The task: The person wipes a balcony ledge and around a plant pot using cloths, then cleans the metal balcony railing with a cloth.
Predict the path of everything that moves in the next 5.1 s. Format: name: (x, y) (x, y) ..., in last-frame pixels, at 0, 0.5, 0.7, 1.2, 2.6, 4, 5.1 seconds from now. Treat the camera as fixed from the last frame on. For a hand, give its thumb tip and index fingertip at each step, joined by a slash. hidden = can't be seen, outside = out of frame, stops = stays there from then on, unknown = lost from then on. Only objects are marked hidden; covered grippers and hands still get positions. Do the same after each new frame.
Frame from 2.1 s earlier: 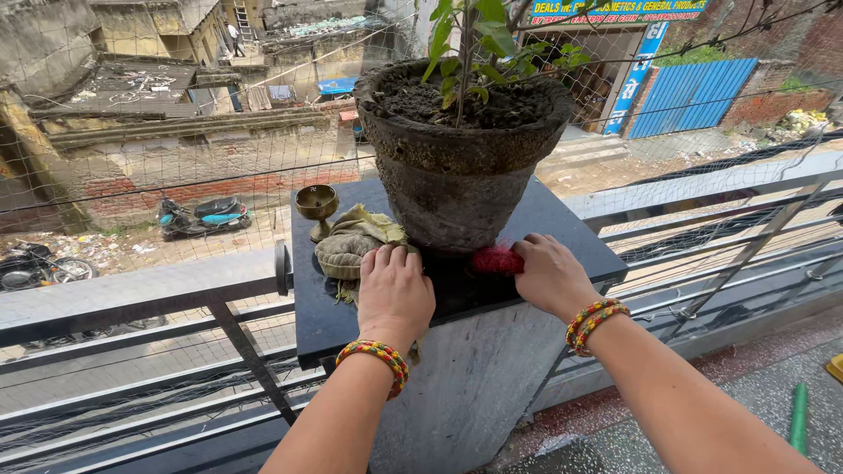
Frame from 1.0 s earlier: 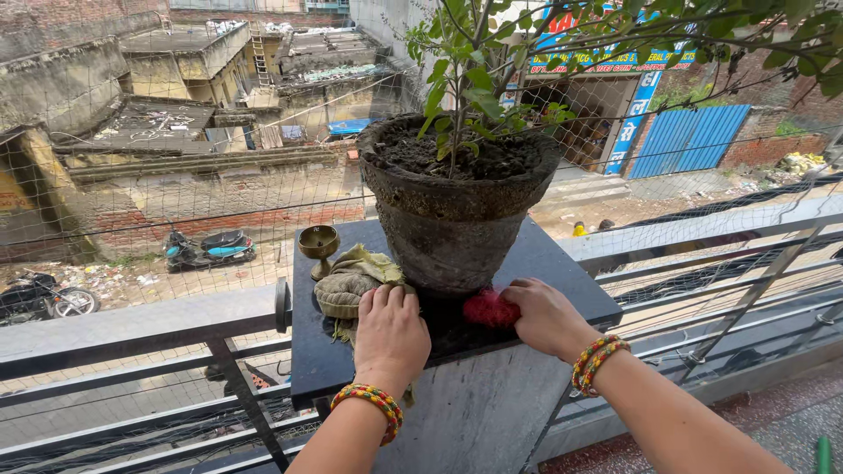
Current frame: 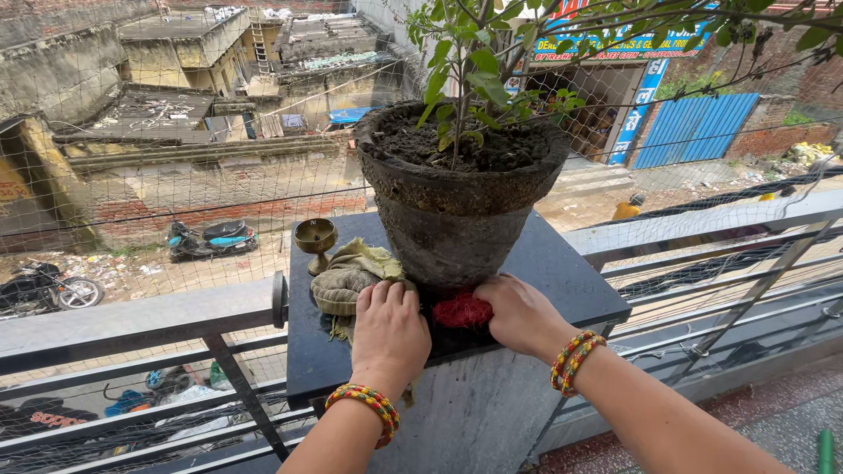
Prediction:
red scrubbing cloth: (462, 311) (467, 305) (472, 300) (500, 294) (505, 272) (467, 339) (506, 302)
left hand: (420, 314)/(411, 294) (417, 313)/(408, 297) (417, 314)/(408, 296) (418, 312)/(408, 294) (418, 314)/(407, 297) (407, 318)/(408, 300) (403, 303)/(406, 296)
right hand: (499, 310)/(482, 302) (504, 304)/(487, 291) (505, 305)/(490, 295) (522, 302)/(508, 290) (477, 300)/(516, 276) (486, 369)/(478, 331) (528, 319)/(522, 304)

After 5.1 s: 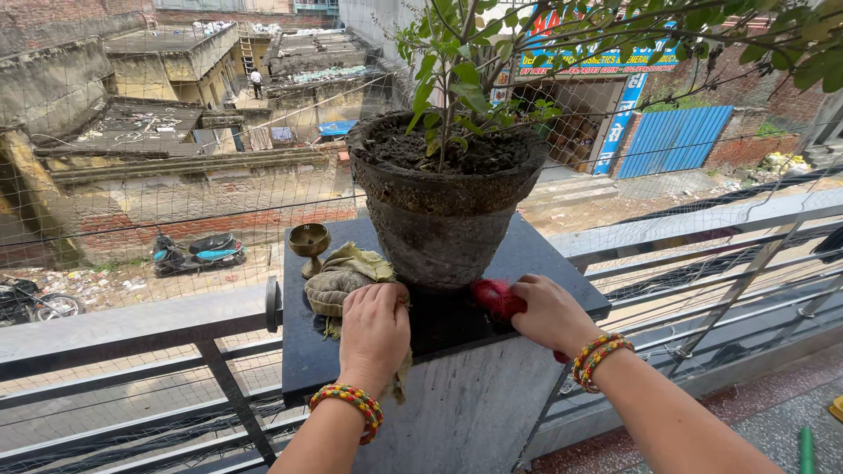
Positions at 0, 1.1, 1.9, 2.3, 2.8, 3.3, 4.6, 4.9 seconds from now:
red scrubbing cloth: (498, 299) (468, 305) (457, 338) (423, 331) (356, 395) outside hidden hidden
olive-beige rag: (342, 282) (342, 282) (342, 282) (342, 282) (342, 282) (342, 282) (386, 310) (400, 321)
left hand: (399, 301)/(402, 294) (412, 296)/(406, 295) (412, 293)/(406, 295) (395, 306)/(394, 301) (362, 406)/(353, 371) outside/(190, 462) (358, 343)/(315, 317) (362, 341)/(309, 314)
right hand: (519, 315)/(514, 301) (495, 312)/(483, 301) (488, 357)/(467, 340) (449, 333)/(421, 313) (376, 386)/(334, 374) (339, 416)/(328, 394) (354, 302)/(344, 274) (377, 319)/(358, 287)

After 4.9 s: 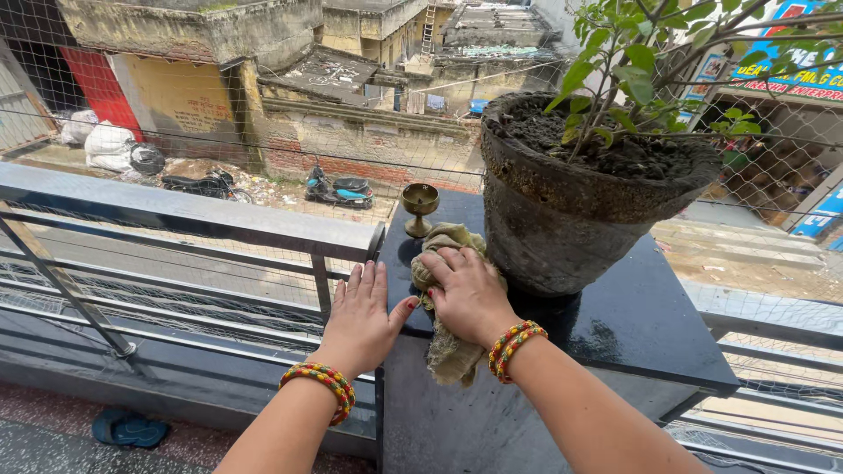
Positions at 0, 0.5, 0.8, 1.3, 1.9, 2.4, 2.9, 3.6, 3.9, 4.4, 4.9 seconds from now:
olive-beige rag: (452, 296) (532, 337) (616, 352) (622, 329) (624, 320) (623, 306) (610, 289) (630, 291) (658, 359) (725, 337) (618, 301)
left hand: (412, 301)/(377, 261) (413, 295)/(373, 259) (408, 294)/(369, 260) (452, 284)/(421, 247) (516, 270)/(472, 248) (547, 276)/(473, 255) (544, 276)/(473, 255) (548, 281)/(477, 263) (544, 282)/(473, 263) (537, 282)/(463, 253) (538, 280)/(467, 255)
right hand: (432, 287)/(425, 251) (533, 352)/(505, 310) (615, 350)/(589, 316) (611, 323)/(591, 285) (610, 306)/(588, 283) (605, 263)/(597, 247) (577, 237)/(571, 238) (634, 263)/(653, 239) (672, 322)/(693, 301) (758, 290)/(827, 269) (584, 314)/(588, 291)

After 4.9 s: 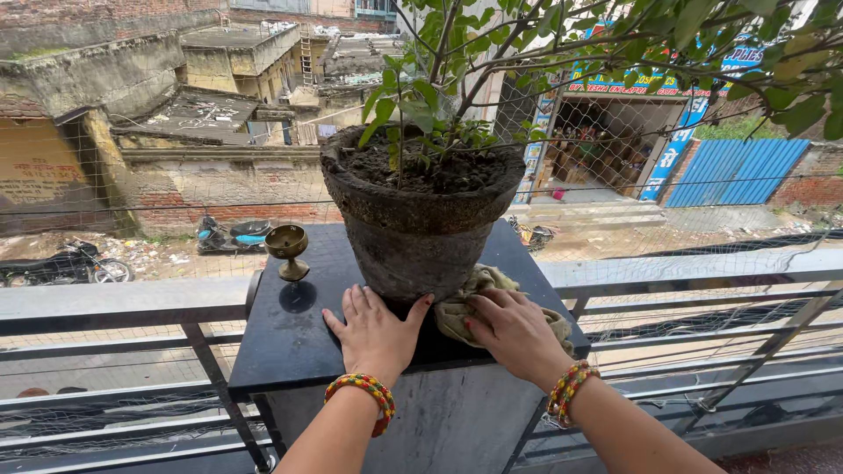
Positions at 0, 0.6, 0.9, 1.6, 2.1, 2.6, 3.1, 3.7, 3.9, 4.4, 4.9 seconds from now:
olive-beige rag: (494, 303) (501, 239) (503, 241) (507, 246) (510, 249) (507, 304) (400, 337) (336, 377) (384, 392) (586, 381) (414, 381)
left hand: (427, 298)/(360, 288) (427, 291)/(361, 282) (431, 289)/(362, 279) (436, 285)/(370, 279) (433, 287)/(365, 278) (422, 290)/(357, 281) (331, 261)/(324, 258) (316, 276)/(325, 299) (318, 281)/(325, 306) (310, 286)/(332, 310) (323, 287)/(342, 321)
right hand: (472, 320)/(473, 298) (477, 246)/(481, 243) (455, 235)/(450, 221) (459, 226)/(458, 215) (510, 260)/(519, 244) (491, 319)/(504, 294) (350, 370)/(369, 335) (319, 443)/(282, 445) (394, 437)/(366, 435) (588, 410)/(579, 398) (410, 410)/(387, 402)

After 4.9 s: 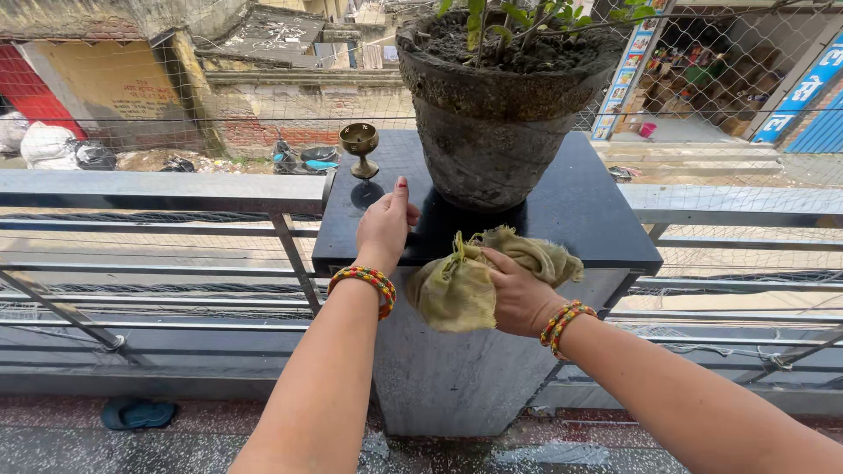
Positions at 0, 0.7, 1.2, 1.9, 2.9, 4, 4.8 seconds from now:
olive-beige rag: (481, 276) (470, 328) (509, 248) (474, 246) (572, 224) (551, 194) (561, 209)
left hand: (400, 179)/(415, 216) (402, 181)/(409, 224) (392, 178)/(409, 221) (389, 177)/(402, 222) (408, 191)/(409, 215) (414, 183)/(415, 210) (370, 178)/(371, 193)
right hand: (475, 301)/(454, 292) (484, 354)/(480, 349) (506, 284)/(502, 248) (479, 250)/(474, 226) (568, 215)/(569, 188) (534, 154)/(531, 134) (544, 200)/(567, 189)

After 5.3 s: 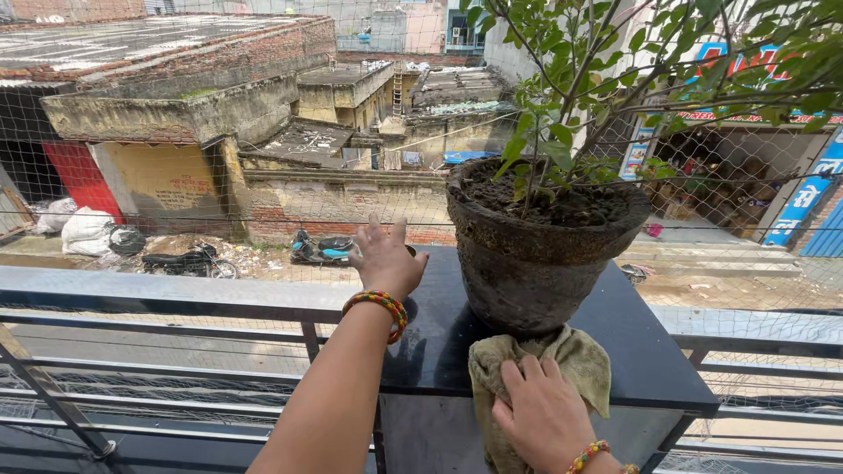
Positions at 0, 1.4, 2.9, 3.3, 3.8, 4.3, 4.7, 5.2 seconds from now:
olive-beige rag: (540, 371) (412, 270) (630, 359) (634, 339) (633, 321) (603, 291) (608, 294) (653, 336)
small brass oil lamp: (408, 253) (376, 236) hidden (404, 277) stops
left hand: (425, 254)/(399, 217) (389, 244)/(378, 219) (445, 288)/(433, 268) (518, 329)/(511, 350) (550, 313)/(521, 351) (549, 309)/(520, 349) (552, 312)/(523, 346) (553, 316)/(527, 349)
right hand: (502, 401)/(511, 367) (418, 253)/(447, 246) (577, 355)/(585, 330) (610, 319)/(620, 298) (627, 287)/(631, 269) (589, 278)/(598, 262) (609, 277)/(624, 263) (658, 320)/(677, 322)

